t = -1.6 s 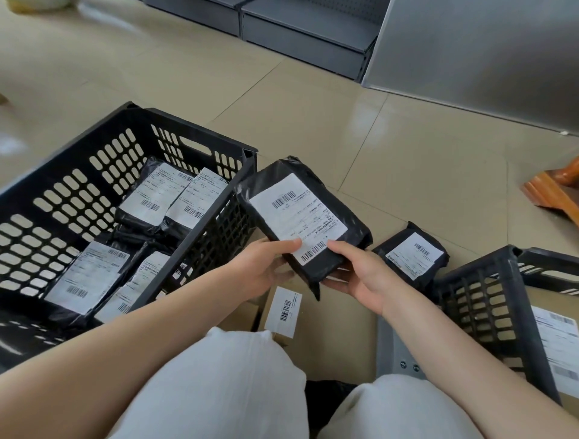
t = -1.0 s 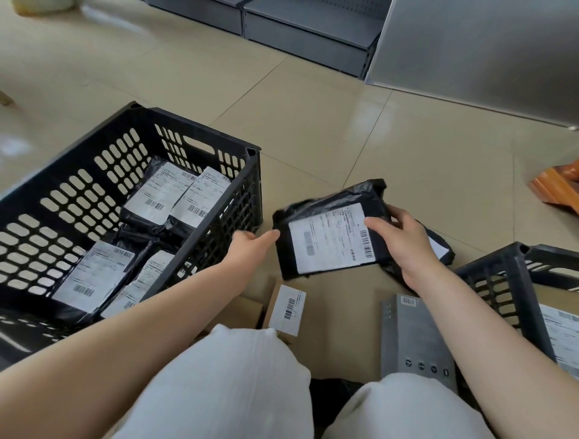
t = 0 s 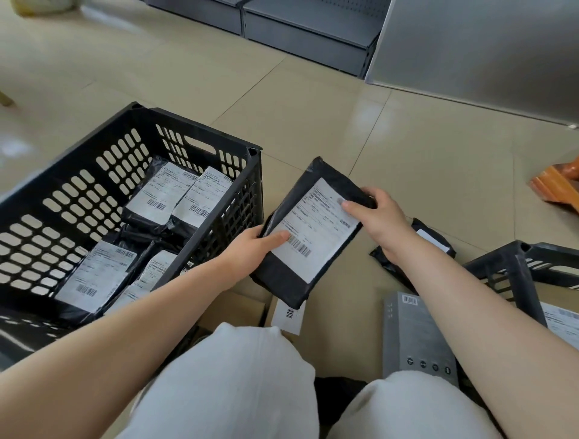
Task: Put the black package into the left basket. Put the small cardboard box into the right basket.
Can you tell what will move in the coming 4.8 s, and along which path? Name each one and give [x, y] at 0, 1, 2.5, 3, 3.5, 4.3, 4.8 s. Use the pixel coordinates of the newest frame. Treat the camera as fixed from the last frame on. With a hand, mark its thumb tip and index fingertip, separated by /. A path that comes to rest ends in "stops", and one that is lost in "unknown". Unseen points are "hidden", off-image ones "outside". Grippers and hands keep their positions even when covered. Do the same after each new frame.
flat black package with white label: [312, 232] [113, 229] [115, 271] stops
left hand: [288, 233]/[288, 233] [76, 227]/[72, 221] [130, 287]/[90, 250] [119, 288]/[95, 250] [171, 205]/[157, 190] [294, 313]/[299, 260] [286, 339]/[296, 279]
right hand: [343, 200]/[355, 188] [186, 239]/[185, 203] [209, 264]/[191, 231] [203, 258]/[193, 226] [245, 224]/[244, 194] [363, 287]/[366, 278] [357, 304]/[357, 297]

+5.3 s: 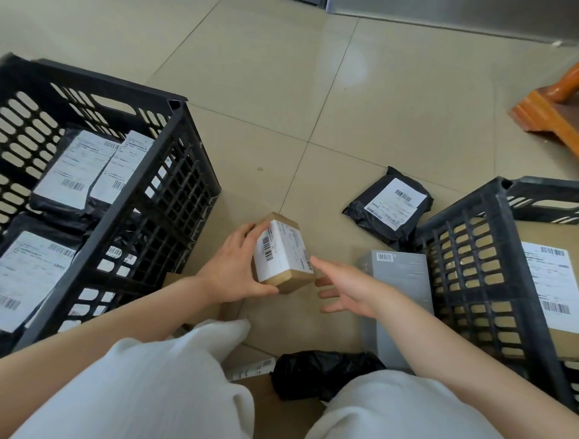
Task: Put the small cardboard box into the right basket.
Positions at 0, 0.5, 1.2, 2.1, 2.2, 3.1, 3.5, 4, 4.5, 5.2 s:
small cardboard box with wraparound label: [282, 253] [302, 246] [425, 192] [438, 234] [447, 236] [564, 232] [523, 332] [520, 413] [469, 374] hidden
black plastic basket: [520, 290] [520, 290] [520, 290] [531, 330] [524, 331] stops
left hand: [279, 291]/[267, 218] [290, 293]/[279, 213] [404, 189]/[393, 192] [419, 227]/[404, 227] [429, 226]/[409, 227] [553, 226]/[490, 207] [510, 327]/[484, 239] [508, 326]/[482, 238] [503, 322]/[483, 238] [499, 319]/[484, 238]
right hand: [309, 259]/[312, 268] [315, 251]/[307, 257] [493, 220]/[485, 211] [479, 242]/[477, 230] [521, 244]/[494, 235] outside/[570, 263] [567, 374]/[535, 350] outside/[543, 428] [492, 423]/[466, 397] [445, 385]/[445, 381]

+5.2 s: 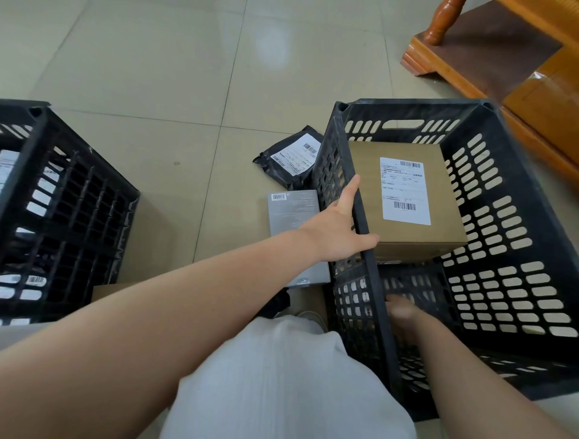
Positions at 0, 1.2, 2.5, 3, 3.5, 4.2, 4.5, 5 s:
small brown cardboard box: [110, 292] [110, 292] [154, 263] [180, 225] [195, 236] [191, 230] [191, 222] [227, 194]
left hand: [377, 237]/[357, 173] [168, 252]/[181, 223] [181, 286]/[182, 234] [195, 261]/[216, 240] [203, 278]/[225, 251] [193, 222]/[197, 227] [186, 209]/[196, 219] [235, 161]/[243, 180]
right hand: [371, 308]/[372, 305] [295, 194]/[295, 165] [252, 255]/[261, 233] [236, 225]/[234, 240] [228, 247]/[233, 251] [221, 268]/[235, 205] [228, 233]/[252, 215] [281, 185]/[272, 186]

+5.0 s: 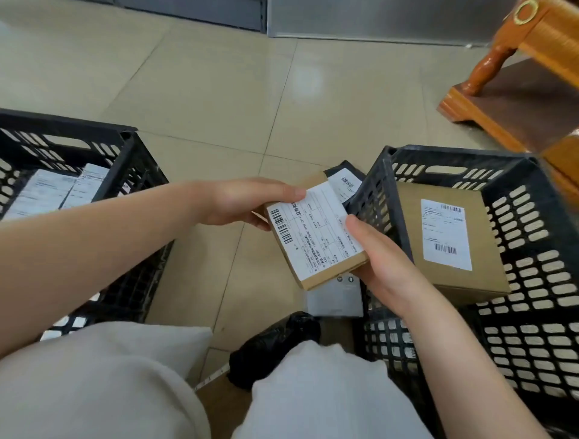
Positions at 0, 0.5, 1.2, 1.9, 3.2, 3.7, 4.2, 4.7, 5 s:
small brown cardboard box: [317, 231] [470, 234] [473, 350] [444, 341] [448, 335] stops
small cardboard box with oversized label: [222, 398] [222, 398] [222, 398] [222, 398] [222, 398] [222, 398] [222, 398] [212, 387] [214, 388]
crumpled thick black package: [273, 347] [273, 347] [273, 347] [273, 347] [273, 347] [273, 347] [268, 353] [273, 315] [267, 294]
left hand: [303, 196]/[302, 212] [396, 192]/[381, 196] [420, 273]/[410, 227] [417, 275]/[408, 227] [376, 217]/[366, 178] [270, 202]/[264, 178] [233, 314]/[231, 297] [226, 363]/[236, 337] [229, 367]/[247, 350]
right hand: [343, 222]/[328, 220] [497, 227]/[472, 223] [491, 348]/[477, 337] [463, 343]/[453, 340] [476, 269]/[509, 259] [349, 205]/[360, 174] [266, 348]/[264, 313] [293, 294]/[288, 292] [290, 289]/[287, 286]

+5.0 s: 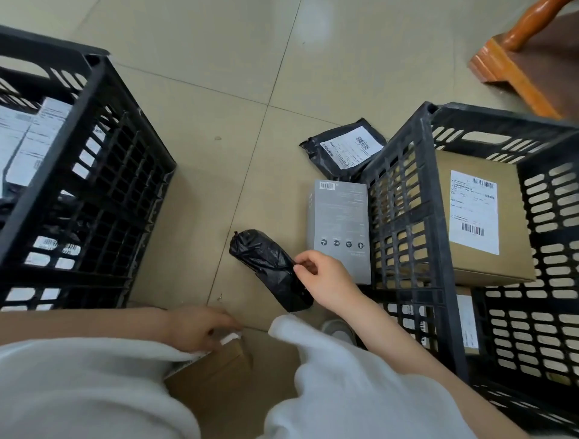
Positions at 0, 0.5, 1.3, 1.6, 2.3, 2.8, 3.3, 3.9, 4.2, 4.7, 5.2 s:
small cardboard box with oversized label: [211, 371] [206, 371] [226, 290] [213, 247] [250, 201] [315, 168] [330, 174] [517, 191] [555, 247] [561, 358] [516, 330]
left hand: [226, 343]/[245, 324] [222, 344]/[240, 333] [220, 262]/[212, 254] [206, 220]/[194, 213] [230, 143]/[219, 155] [281, 144]/[281, 150] [312, 223]/[303, 199] [397, 192]/[362, 164] [505, 223]/[433, 174] [456, 262]/[432, 183] [452, 259]/[432, 184]
right hand: [297, 264]/[293, 260] [307, 260]/[299, 250] [306, 244]/[298, 231] [285, 236]/[282, 217] [262, 222]/[291, 176] [353, 187]/[339, 182] [341, 187]/[326, 185] [555, 164]/[514, 163] [573, 217]/[550, 215] outside/[540, 314] [513, 315]/[543, 317]

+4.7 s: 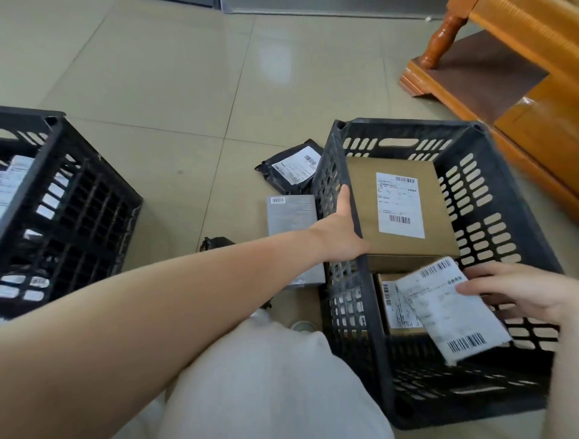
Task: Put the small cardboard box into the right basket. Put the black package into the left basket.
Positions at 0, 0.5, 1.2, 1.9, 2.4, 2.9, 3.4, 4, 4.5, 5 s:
small cardboard box with oversized label: [452, 309] [452, 302] [438, 301] [434, 302] [432, 297] stops
crumpled thick black package: [218, 245] [218, 245] [218, 245] [218, 245] [218, 245] [218, 245] [228, 271] [227, 267] [226, 235] [199, 282]
left hand: [366, 244]/[342, 183] [364, 243]/[342, 184] [362, 243]/[344, 184] [362, 244]/[343, 184] [328, 222]/[320, 182] [218, 219]/[236, 200] [178, 263]/[193, 249] [173, 269]/[187, 259] [193, 252]/[196, 252] [188, 258]/[208, 209]
right hand: [464, 302]/[452, 281] [449, 290]/[477, 289] [445, 313]/[451, 304] [436, 314]/[446, 301] [436, 239]/[477, 220] [302, 194]/[310, 156] [243, 265]/[256, 254] [252, 256]/[248, 259] [262, 243]/[253, 233] [234, 250]/[222, 251]

